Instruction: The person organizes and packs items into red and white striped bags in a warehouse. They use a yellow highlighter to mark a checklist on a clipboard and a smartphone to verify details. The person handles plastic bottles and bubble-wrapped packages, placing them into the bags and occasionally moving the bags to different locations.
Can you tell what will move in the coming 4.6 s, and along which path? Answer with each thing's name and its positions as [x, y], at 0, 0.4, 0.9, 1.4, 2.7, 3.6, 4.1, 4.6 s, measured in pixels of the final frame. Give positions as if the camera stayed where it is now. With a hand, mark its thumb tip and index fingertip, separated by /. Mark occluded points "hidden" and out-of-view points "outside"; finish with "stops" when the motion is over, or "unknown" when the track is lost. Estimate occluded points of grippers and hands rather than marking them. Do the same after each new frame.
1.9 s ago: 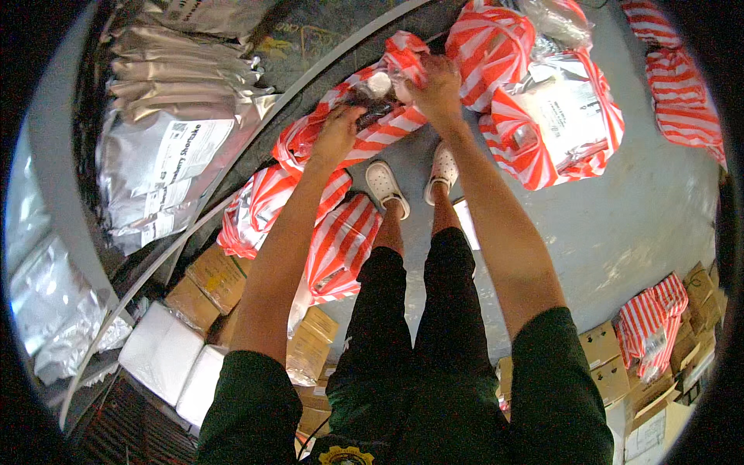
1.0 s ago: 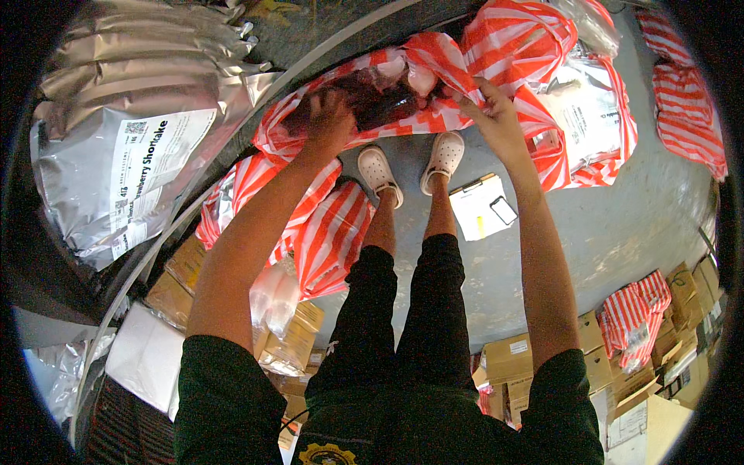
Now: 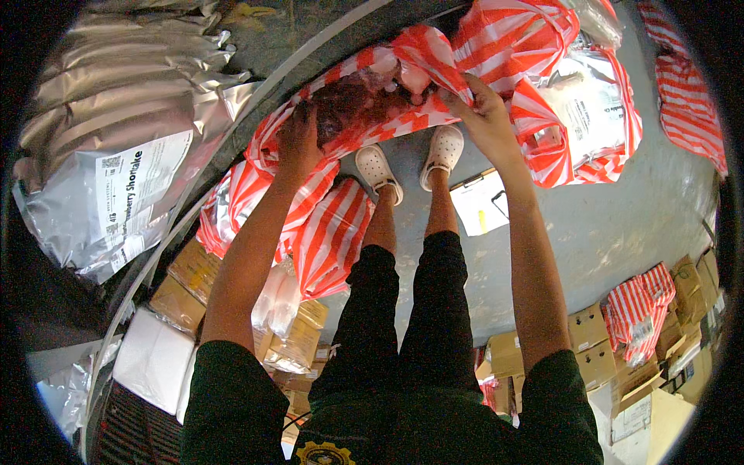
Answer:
left hand: [328, 141]/[316, 103] [372, 130]/[377, 98] [417, 110]/[428, 95] [420, 84]/[425, 65] [400, 170]/[401, 160] [341, 321]/[338, 296] [407, 393]/[402, 373] [417, 394]/[417, 378]
right hand: [444, 95]/[445, 83] [461, 81]/[462, 69] [456, 68]/[457, 57] [459, 74]/[461, 62] [521, 148]/[522, 139] [479, 346]/[473, 342] [519, 361]/[518, 355] [477, 391]/[486, 369]

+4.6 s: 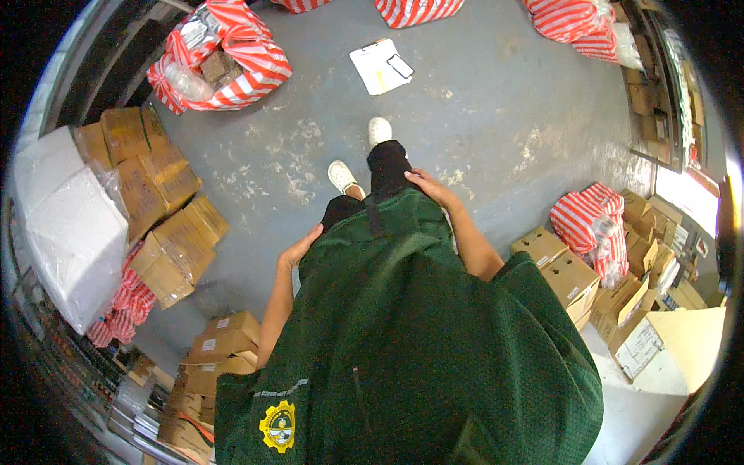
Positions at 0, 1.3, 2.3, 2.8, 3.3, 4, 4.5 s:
left hand: [321, 226]/[322, 229] [380, 196]/[374, 197] [366, 104]/[364, 109] [422, 118]/[415, 125] [453, 89]/[443, 93] [454, 115]/[439, 128] [467, 128]/[457, 133]
right hand: [408, 174]/[414, 171] [478, 115]/[475, 117] [511, 142]/[507, 141] [539, 90]/[533, 91] [523, 36]/[517, 40] [516, 47]/[512, 50] [510, 44]/[505, 42]

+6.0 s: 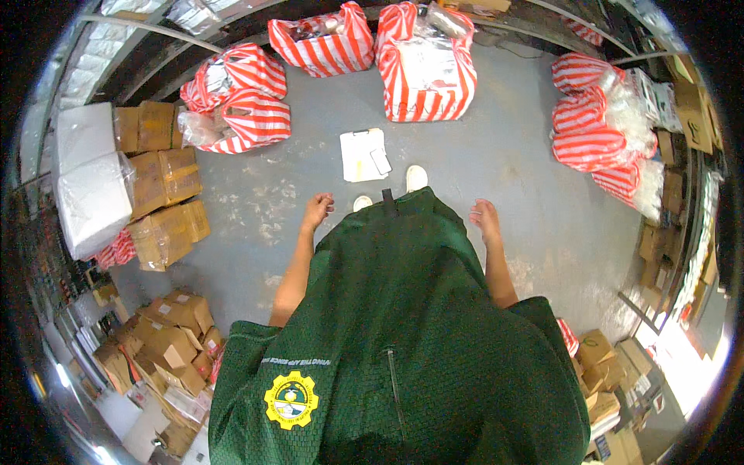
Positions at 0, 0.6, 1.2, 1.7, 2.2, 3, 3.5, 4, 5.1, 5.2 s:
left hand: [331, 197]/[333, 198] [337, 237]/[339, 239] [356, 243]/[359, 244] [386, 212]/[382, 213] [533, 220]/[529, 218] [604, 281]/[601, 277] [607, 312]/[605, 309] [600, 346]/[596, 346] [538, 437]/[533, 448] [540, 440]/[538, 452]
right hand: [481, 204]/[478, 202] [454, 328]/[452, 329] [456, 338]/[452, 335] [448, 336]/[444, 334] [510, 316]/[507, 313] [513, 313]/[510, 309] [555, 362]/[554, 359] [546, 341]/[547, 337] [603, 321]/[604, 323] [601, 331]/[603, 331]

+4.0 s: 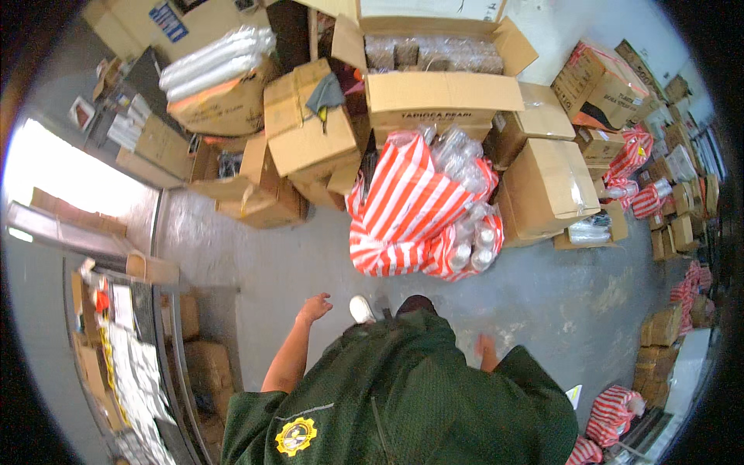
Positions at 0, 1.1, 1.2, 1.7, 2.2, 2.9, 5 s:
single pack of brown tapioca pearls: [379, 53] [388, 52] [377, 51] [401, 40] [369, 165] [347, 282] [371, 399]
pair of brown tapioca pearl packs: [407, 52] [407, 52] [407, 52] [407, 52] [407, 52] [409, 50] [505, 329]
left hand: [349, 301]/[346, 290] [396, 72]/[400, 47] [386, 61]/[390, 37] [390, 48]/[408, 29] [406, 56]/[413, 46] [403, 53]/[407, 35] [521, 323]/[513, 347]
right hand: [494, 326]/[491, 331] [366, 346]/[361, 343] [346, 318]/[341, 316] [397, 152]/[431, 152] [365, 167]/[387, 180] [341, 299]/[355, 292] [385, 399]/[378, 412]

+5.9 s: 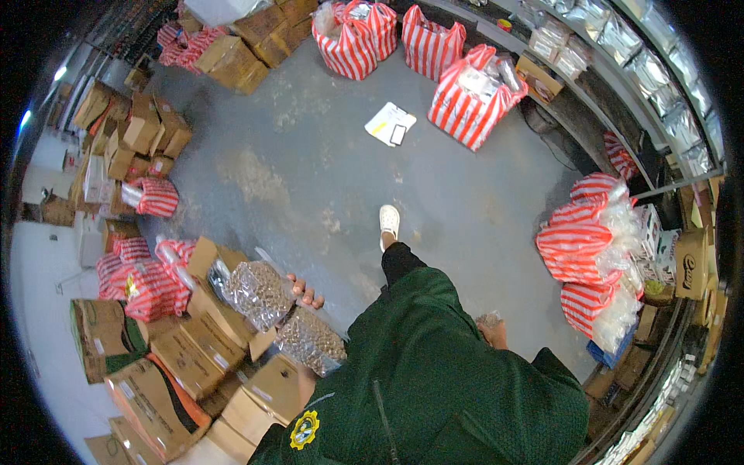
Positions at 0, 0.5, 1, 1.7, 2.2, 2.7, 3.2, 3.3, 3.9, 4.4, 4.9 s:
single pack of brown tapioca pearls: [489, 322] [423, 156] [384, 147] [379, 93] [408, 91] [407, 91] [407, 91] [407, 91] hidden hidden hidden
pair of brown tapioca pearl packs: [282, 316] [241, 132] [274, 52] [366, 53] [390, 80] [391, 80] [391, 80] [391, 80] hidden hidden hidden
left hand: [264, 317]/[289, 281] [226, 141]/[253, 123] [260, 44]/[277, 51] [363, 42]/[364, 56] [392, 72]/[390, 76] [372, 80]/[375, 78] [337, 55]/[334, 58] [336, 55]/[331, 56] [373, 118]/[381, 125] [401, 185]/[410, 190] [422, 374]/[425, 373]
right hand: [470, 327]/[488, 321] [416, 155]/[441, 156] [381, 142]/[406, 159] [377, 91]/[389, 109] [409, 89]/[416, 103] [387, 109]/[393, 116] [273, 130]/[272, 133] [257, 127]/[255, 131] [257, 210]/[257, 209] [279, 242]/[281, 239] [290, 281]/[291, 281]

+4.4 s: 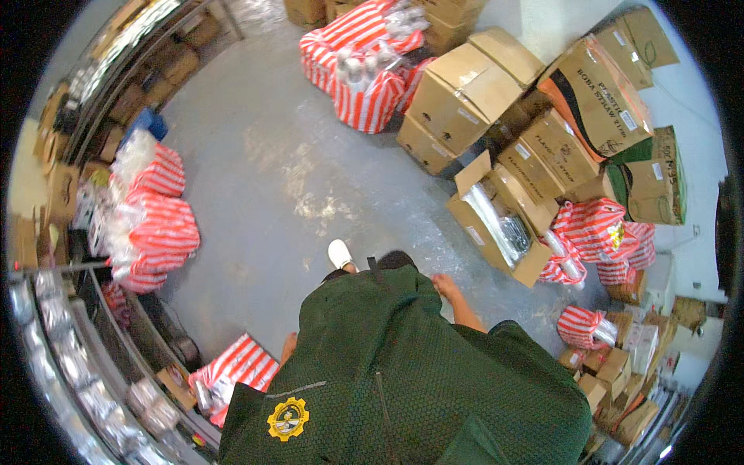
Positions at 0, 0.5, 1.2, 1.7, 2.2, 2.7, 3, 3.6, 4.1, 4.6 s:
left hand: [308, 318]/[303, 311] [298, 133]/[298, 133] [317, 91]/[316, 95] outside outside outside outside outside outside unknown
right hand: [438, 276]/[436, 278] [432, 232]/[432, 232] [447, 91]/[470, 96] [446, 99]/[471, 104] [437, 92]/[466, 97] [436, 94]/[464, 97] [459, 56]/[477, 59] outside outside outside

